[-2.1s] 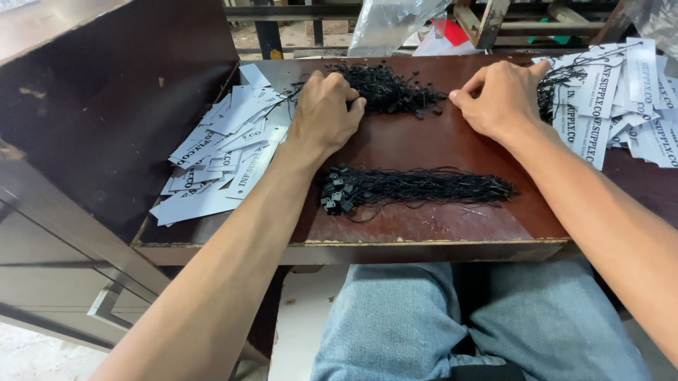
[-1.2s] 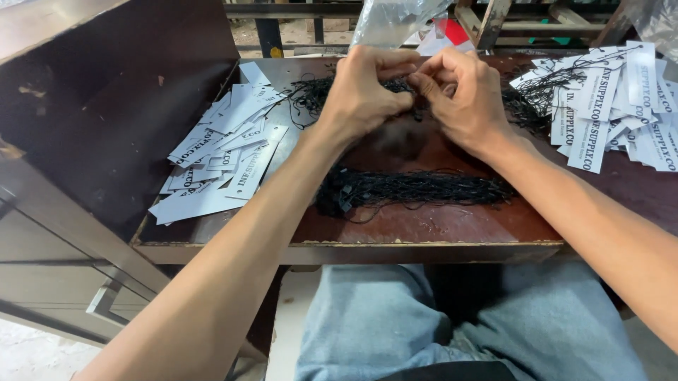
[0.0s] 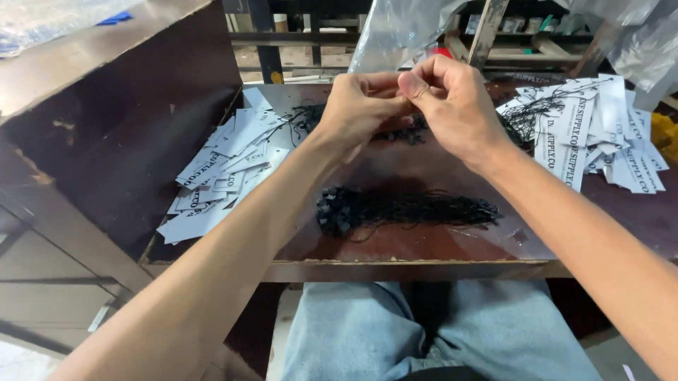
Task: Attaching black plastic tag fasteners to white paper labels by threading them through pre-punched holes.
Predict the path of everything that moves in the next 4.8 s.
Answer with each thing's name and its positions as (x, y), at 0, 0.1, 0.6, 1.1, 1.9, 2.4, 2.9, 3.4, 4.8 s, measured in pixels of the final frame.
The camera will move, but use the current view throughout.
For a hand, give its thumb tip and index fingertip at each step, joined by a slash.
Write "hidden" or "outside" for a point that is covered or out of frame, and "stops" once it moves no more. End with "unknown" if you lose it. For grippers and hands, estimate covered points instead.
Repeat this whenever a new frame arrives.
black string tag fastener: (408, 101) (411, 98) (406, 125) (381, 131) (399, 101) (395, 131) (405, 181) hidden hidden
left hand: (421, 93)/(423, 83) (423, 92)/(425, 81) (398, 134)/(405, 114) (374, 139)/(377, 133) (398, 74)/(392, 85) (329, 118)/(326, 126) (335, 173)/(337, 176) (345, 166)/(346, 172) (414, 133)/(409, 133)
right hand: (394, 77)/(403, 93) (398, 73)/(406, 91) (413, 83)/(420, 98) (437, 118)/(436, 113) (402, 123)/(421, 71) (461, 146)/(462, 132) (475, 189)/(471, 181) (427, 135)/(428, 135) (401, 151)/(421, 129)

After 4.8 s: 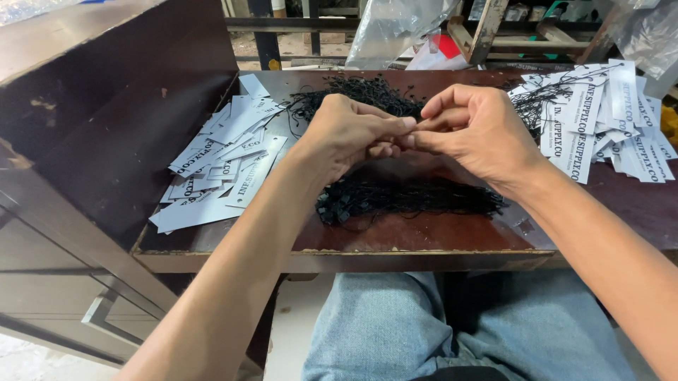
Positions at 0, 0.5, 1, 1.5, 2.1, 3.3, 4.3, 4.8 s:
black string tag fastener: (408, 134) (386, 137) (385, 126) (379, 130) (388, 138) (390, 164) (401, 180) hidden
left hand: (413, 125)/(407, 125) (385, 138)/(389, 127) (358, 136)/(367, 123) (336, 143)/(343, 140) (330, 147)/(333, 136) (333, 175)/(333, 179) (337, 185)/(339, 186) (355, 147)/(346, 158)
right hand: (399, 143)/(419, 121) (391, 140)/(386, 136) (415, 115)/(415, 112) (429, 119)/(438, 119) (447, 143)/(449, 140) (440, 159)/(433, 163) (473, 171)/(479, 188) (441, 125)/(446, 134)

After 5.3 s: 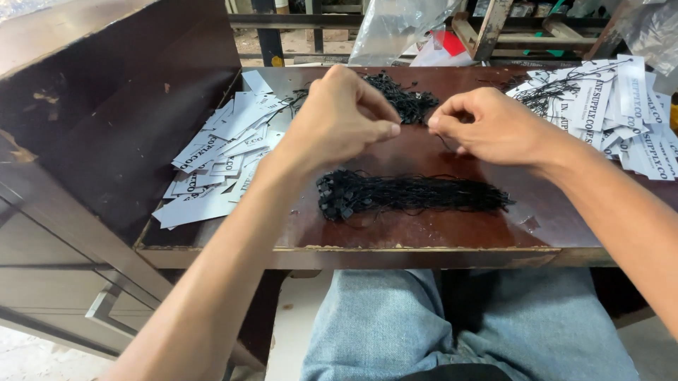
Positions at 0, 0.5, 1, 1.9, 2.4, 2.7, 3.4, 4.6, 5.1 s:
black string tag fastener: (436, 135) (409, 133) (398, 134) (382, 123) (391, 135) (410, 155) hidden hidden hidden
black string tag fastener: hidden hidden hidden hidden hidden hidden (423, 122) (400, 128) (401, 129)
left hand: (398, 132)/(403, 129) (410, 130)/(410, 133) (401, 131)/(396, 134) (374, 122)/(380, 122) (332, 142)/(338, 145) (345, 165)/(347, 164) (366, 140)/(374, 144) (404, 116)/(397, 126) (411, 119)/(402, 126)
right hand: (430, 124)/(432, 140) (403, 112)/(399, 130) (395, 142)/(401, 140) (374, 146)/(372, 148) (459, 146)/(447, 139) (488, 161)/(482, 158) (422, 125)/(425, 128) (398, 137)/(398, 127) (401, 145)/(395, 129)

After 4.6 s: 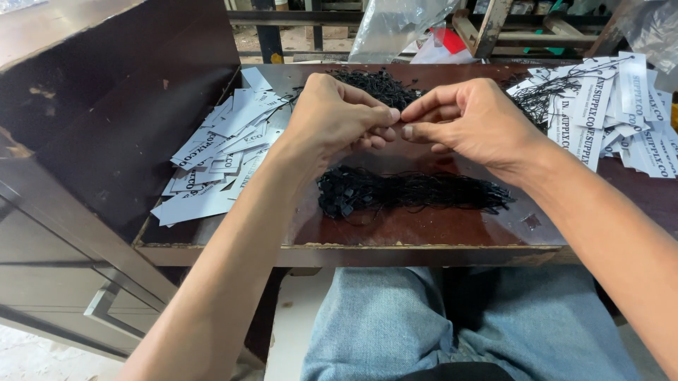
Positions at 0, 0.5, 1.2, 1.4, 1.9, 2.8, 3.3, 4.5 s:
black string tag fastener: (400, 125) (402, 125) (394, 123) (390, 131) (408, 162) hidden hidden hidden
black string tag fastener: hidden hidden hidden hidden hidden hidden (399, 121) (380, 122)
left hand: (404, 112)/(398, 123) (411, 115)/(403, 122) (368, 119)/(363, 125) (345, 132)/(341, 141) (342, 158)/(336, 164) (358, 150)/(353, 158) (378, 113)/(376, 126) (386, 124)/(381, 127)
right hand: (399, 134)/(399, 124) (401, 142)/(395, 126) (430, 133)/(432, 133) (444, 141)/(449, 141) (487, 175)/(487, 182) (442, 137)/(439, 135) (402, 121)/(403, 128) (382, 132)/(382, 121)

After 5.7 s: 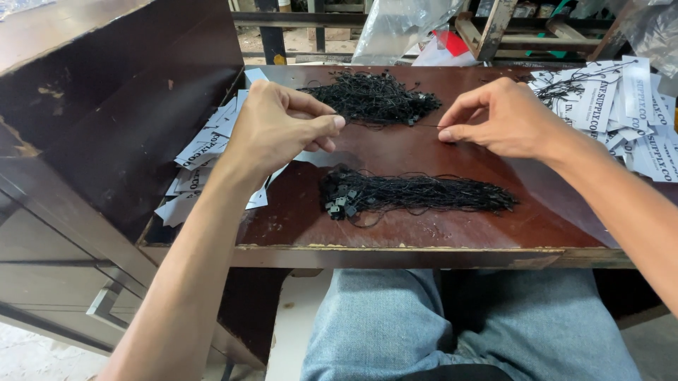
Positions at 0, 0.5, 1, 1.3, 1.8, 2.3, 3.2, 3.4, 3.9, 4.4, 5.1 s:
black string tag fastener: (390, 124) (401, 145) (410, 168) (414, 179) hidden hidden hidden hidden hidden hidden hidden
black string tag fastener: hidden hidden hidden hidden hidden (419, 122) (389, 130) (385, 134) (380, 131) (378, 126) (380, 135)
left hand: (335, 127)/(339, 120) (341, 147)/(338, 147) (340, 172)/(340, 174) (339, 183)/(339, 183) (340, 165)/(337, 173) (336, 156)/(335, 164) (381, 126)/(390, 129) (375, 132)/(384, 128) (377, 130)/(372, 144) (358, 133)/(361, 144) (338, 123)/(340, 141)
right hand: (445, 140)/(439, 129) (471, 159)/(469, 154) (492, 176)/(484, 175) (499, 192)/(493, 196) (425, 130)/(424, 133) (420, 124)/(421, 131) (383, 139)/(385, 132) (387, 149)/(392, 133) (400, 117)/(398, 111) (430, 104)/(413, 97) (453, 109)/(433, 96)

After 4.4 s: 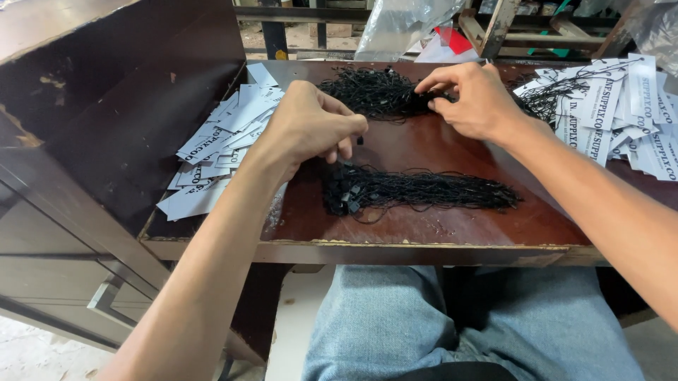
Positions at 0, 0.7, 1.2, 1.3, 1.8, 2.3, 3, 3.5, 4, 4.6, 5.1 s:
black string tag fastener: (381, 123) (383, 131) (372, 133) (376, 134) (390, 134) (402, 139) (420, 172) (419, 176) hidden hidden hidden
left hand: (361, 130)/(364, 140) (341, 119)/(342, 137) (342, 120)/(341, 137) (341, 120)/(341, 139) (342, 125)/(344, 141) (342, 137)/(342, 149) (353, 170)/(342, 180) (349, 175)/(337, 185) (375, 138)/(368, 153) (368, 128)/(362, 143) (345, 121)/(345, 128)
right hand: (433, 101)/(416, 94) (456, 107)/(436, 93) (389, 131)/(395, 133) (397, 132)/(403, 135) (432, 140)/(438, 145) (461, 144)/(461, 147) (500, 172)/(492, 180) (496, 178)/(489, 185) (475, 145)/(472, 148) (367, 125)/(363, 118) (395, 125)/(395, 127)

